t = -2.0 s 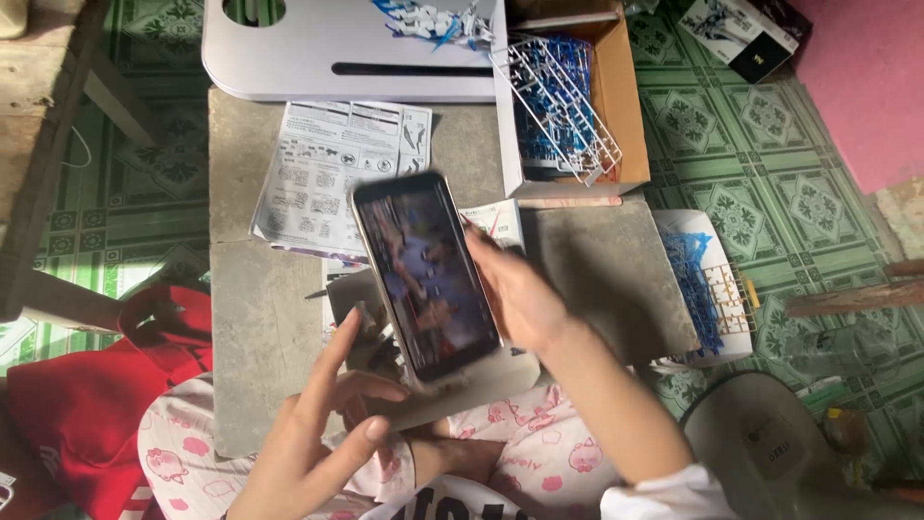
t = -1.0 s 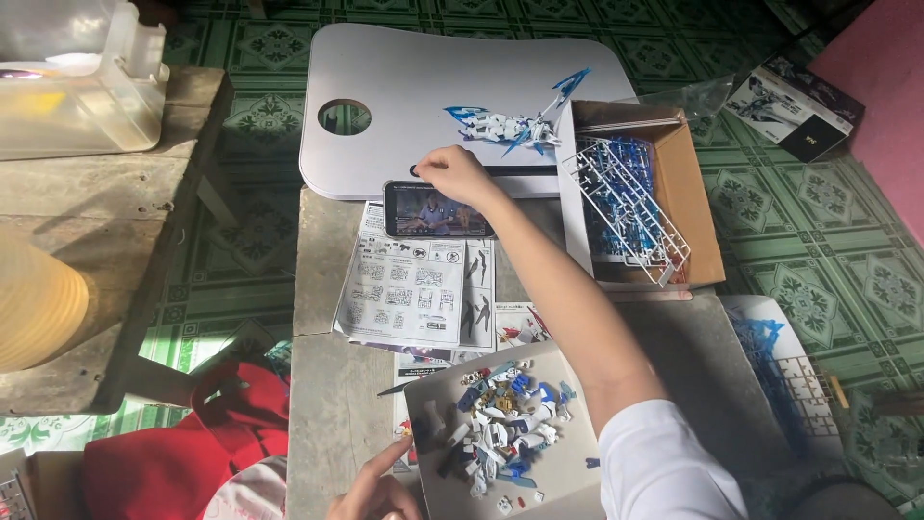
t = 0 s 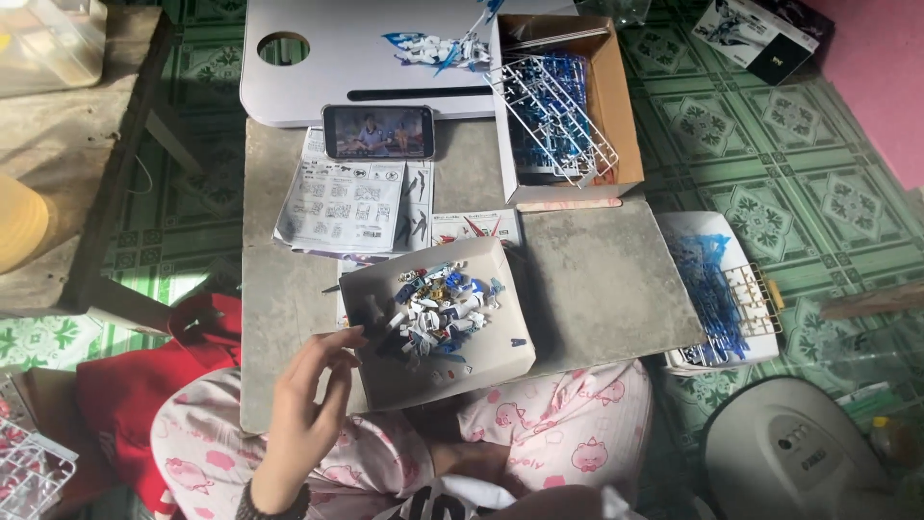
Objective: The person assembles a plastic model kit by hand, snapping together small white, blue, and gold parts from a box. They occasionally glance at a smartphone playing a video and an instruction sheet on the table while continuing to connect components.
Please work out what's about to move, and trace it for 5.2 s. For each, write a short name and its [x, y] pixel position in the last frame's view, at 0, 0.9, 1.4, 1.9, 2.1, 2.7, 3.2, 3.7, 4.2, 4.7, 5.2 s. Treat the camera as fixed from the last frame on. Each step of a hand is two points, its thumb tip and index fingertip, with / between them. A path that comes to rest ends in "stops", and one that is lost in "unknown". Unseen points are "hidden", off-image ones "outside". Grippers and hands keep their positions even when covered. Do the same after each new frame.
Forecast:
left hand: [346, 379]/[360, 334] [414, 346]/[423, 322] [431, 319]/[429, 297] [406, 265]/[414, 257] [398, 261]/[407, 253] [362, 246]/[373, 238] [414, 277]/[407, 273] [413, 284]/[406, 280] [409, 280]/[406, 277] [404, 266]/[403, 277] [404, 260]/[403, 266]

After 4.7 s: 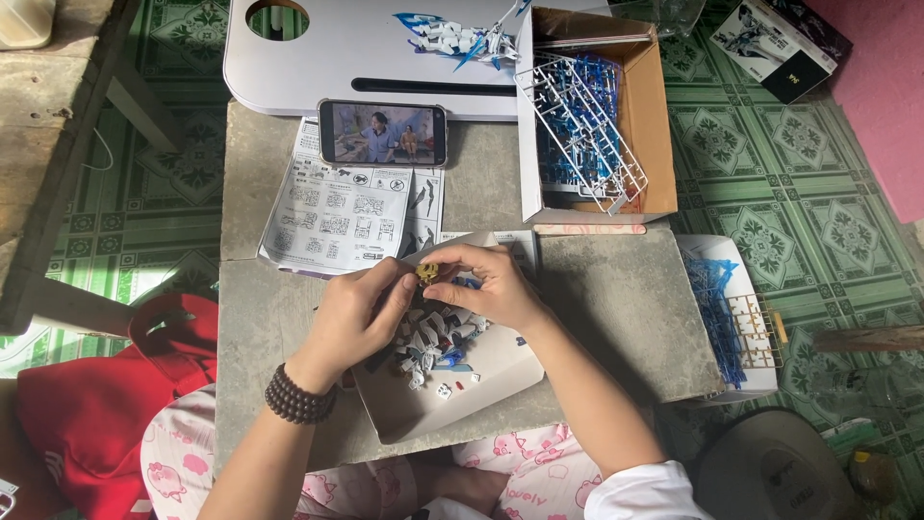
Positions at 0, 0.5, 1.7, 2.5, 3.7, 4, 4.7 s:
left hand: [411, 278]/[408, 287] [412, 274]/[410, 277] [422, 286]/[417, 264] [420, 288]/[412, 268] [425, 291]/[422, 267] [425, 292]/[424, 269] [422, 289]/[415, 269]

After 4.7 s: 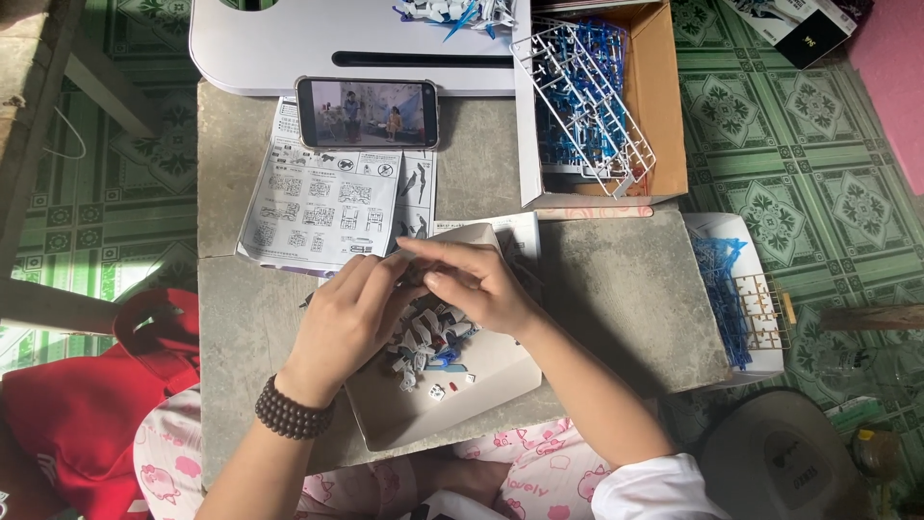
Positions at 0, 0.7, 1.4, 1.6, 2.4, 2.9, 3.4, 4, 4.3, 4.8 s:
small gold model part: hidden [416, 267] [410, 269] [411, 269] hidden hidden hidden [419, 266] [417, 270] [417, 288]
left hand: [412, 281]/[404, 261] [413, 280]/[398, 266] [406, 280]/[399, 266] [408, 280]/[398, 266] [420, 295]/[408, 264] [426, 291]/[404, 281] [432, 287]/[404, 288] [419, 282]/[407, 257] [418, 287]/[404, 261] [425, 304]/[405, 279]
right hand: [434, 280]/[408, 244] [434, 271]/[414, 255] [421, 285]/[414, 256] [417, 284]/[404, 252] [431, 289]/[410, 261] [434, 290]/[421, 272] [431, 288]/[422, 273] [434, 283]/[423, 260] [430, 288]/[420, 258] [426, 298]/[421, 275]

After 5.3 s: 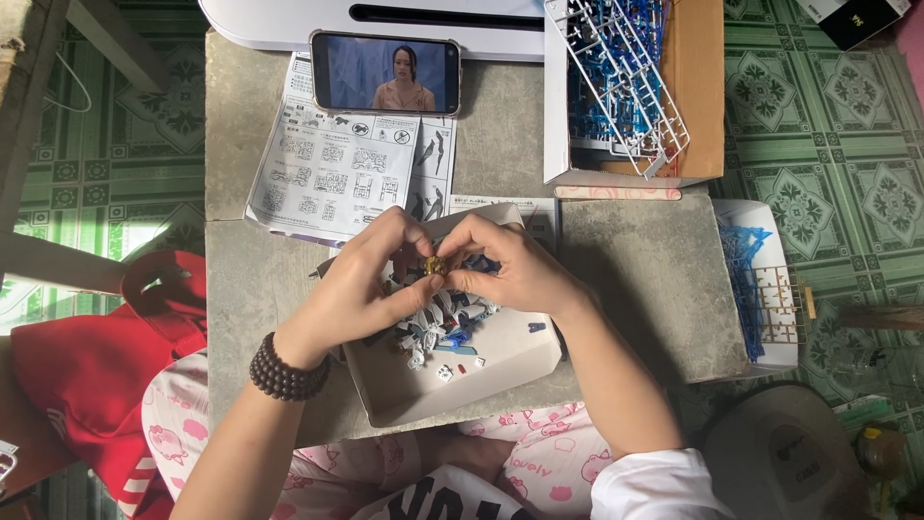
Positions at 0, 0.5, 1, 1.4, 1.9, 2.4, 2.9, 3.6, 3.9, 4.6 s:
small gold model part: [433, 266] [435, 281] [436, 295] [437, 295] [438, 289] [440, 286] [438, 287] [443, 303] [442, 300] [430, 266]
left hand: [439, 287]/[428, 252] [439, 308]/[421, 270] [443, 316]/[424, 284] [447, 317]/[426, 283] [449, 315]/[423, 278] [453, 317]/[427, 275] [450, 312]/[427, 277] [459, 320]/[434, 291] [458, 320]/[432, 290] [435, 278]/[424, 258]
right hand: [444, 282]/[441, 255] [447, 293]/[440, 273] [446, 300]/[438, 281] [451, 298]/[439, 282] [451, 287]/[436, 275] [451, 283]/[442, 284] [449, 292]/[444, 287] [451, 304]/[440, 294] [452, 299]/[441, 291] [439, 261]/[442, 258]

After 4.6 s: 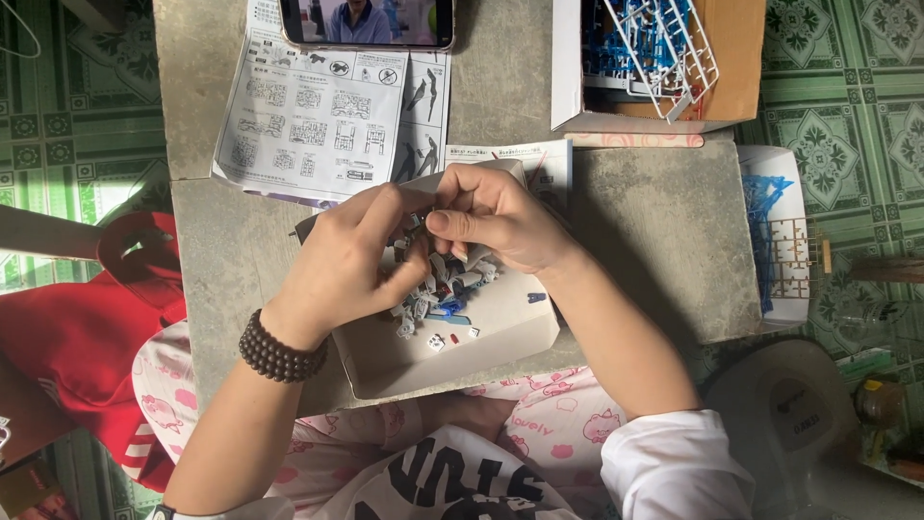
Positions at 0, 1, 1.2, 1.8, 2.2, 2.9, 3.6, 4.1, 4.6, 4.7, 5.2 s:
small gold model part: [423, 225] hidden hidden [426, 204] [439, 162] hidden hidden [467, 145] [456, 157] [458, 157] [454, 163]
black hobby knife: [293, 233] [293, 233] [293, 233] [293, 233] [302, 219] [316, 200] [324, 136] [427, 170] [415, 190] [413, 193] [276, 262]
left hand: [429, 240]/[415, 217] [424, 248]/[408, 223] [421, 247]/[410, 224] [414, 229]/[410, 196] [364, 291]/[365, 280] [282, 170]/[302, 181] [312, 155]/[320, 107] [399, 196]/[422, 144] [398, 200]/[425, 148] [399, 200]/[426, 148] [391, 202]/[425, 148]
right hand: [433, 220]/[436, 216] [425, 224]/[430, 222] [426, 224]/[430, 222] [433, 202]/[434, 203] [451, 168]/[429, 155] [443, 146]/[444, 152] [467, 135]/[456, 146] [479, 146]/[460, 131] [459, 165]/[444, 139] [457, 168]/[444, 140] [446, 183]/[442, 148]

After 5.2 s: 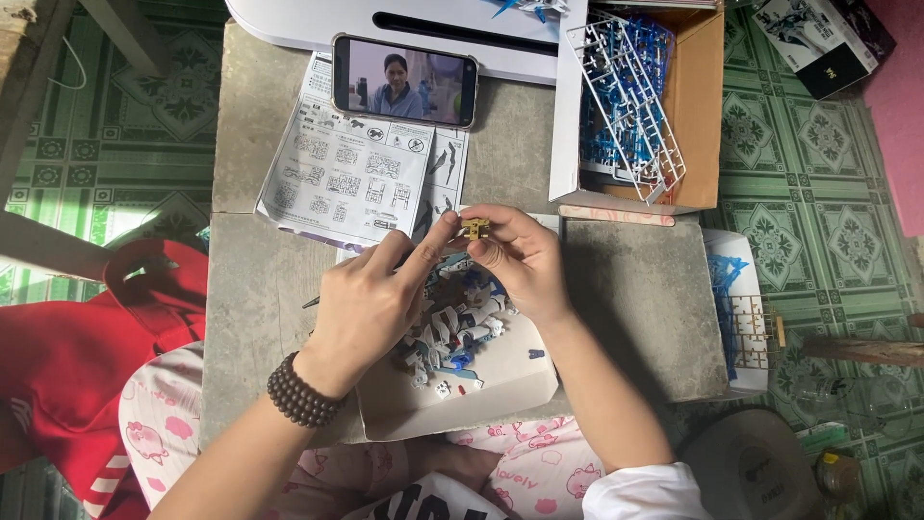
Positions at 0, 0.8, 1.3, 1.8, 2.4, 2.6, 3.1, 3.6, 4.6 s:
small gold model part: [475, 228] [472, 238] [478, 242] [482, 250] [474, 256] [473, 259] [480, 261] [478, 252] [478, 234]
black hobby knife: [313, 302] [324, 323] [328, 317] [323, 317] [323, 325] [324, 326] [322, 323] [320, 320] [315, 317]
left hand: [421, 257]/[458, 215] [416, 272]/[460, 217] [419, 272]/[467, 219] [420, 275]/[465, 226] [417, 280]/[463, 227] [418, 282]/[465, 228] [425, 283]/[468, 232] [420, 274]/[466, 226] [431, 261]/[454, 224]
right hand: [468, 244]/[465, 214] [461, 251]/[467, 219] [464, 258]/[477, 225] [466, 264]/[482, 233] [462, 263]/[476, 239] [460, 265]/[476, 240] [465, 271]/[488, 242] [467, 265]/[480, 233] [490, 235]/[465, 217]

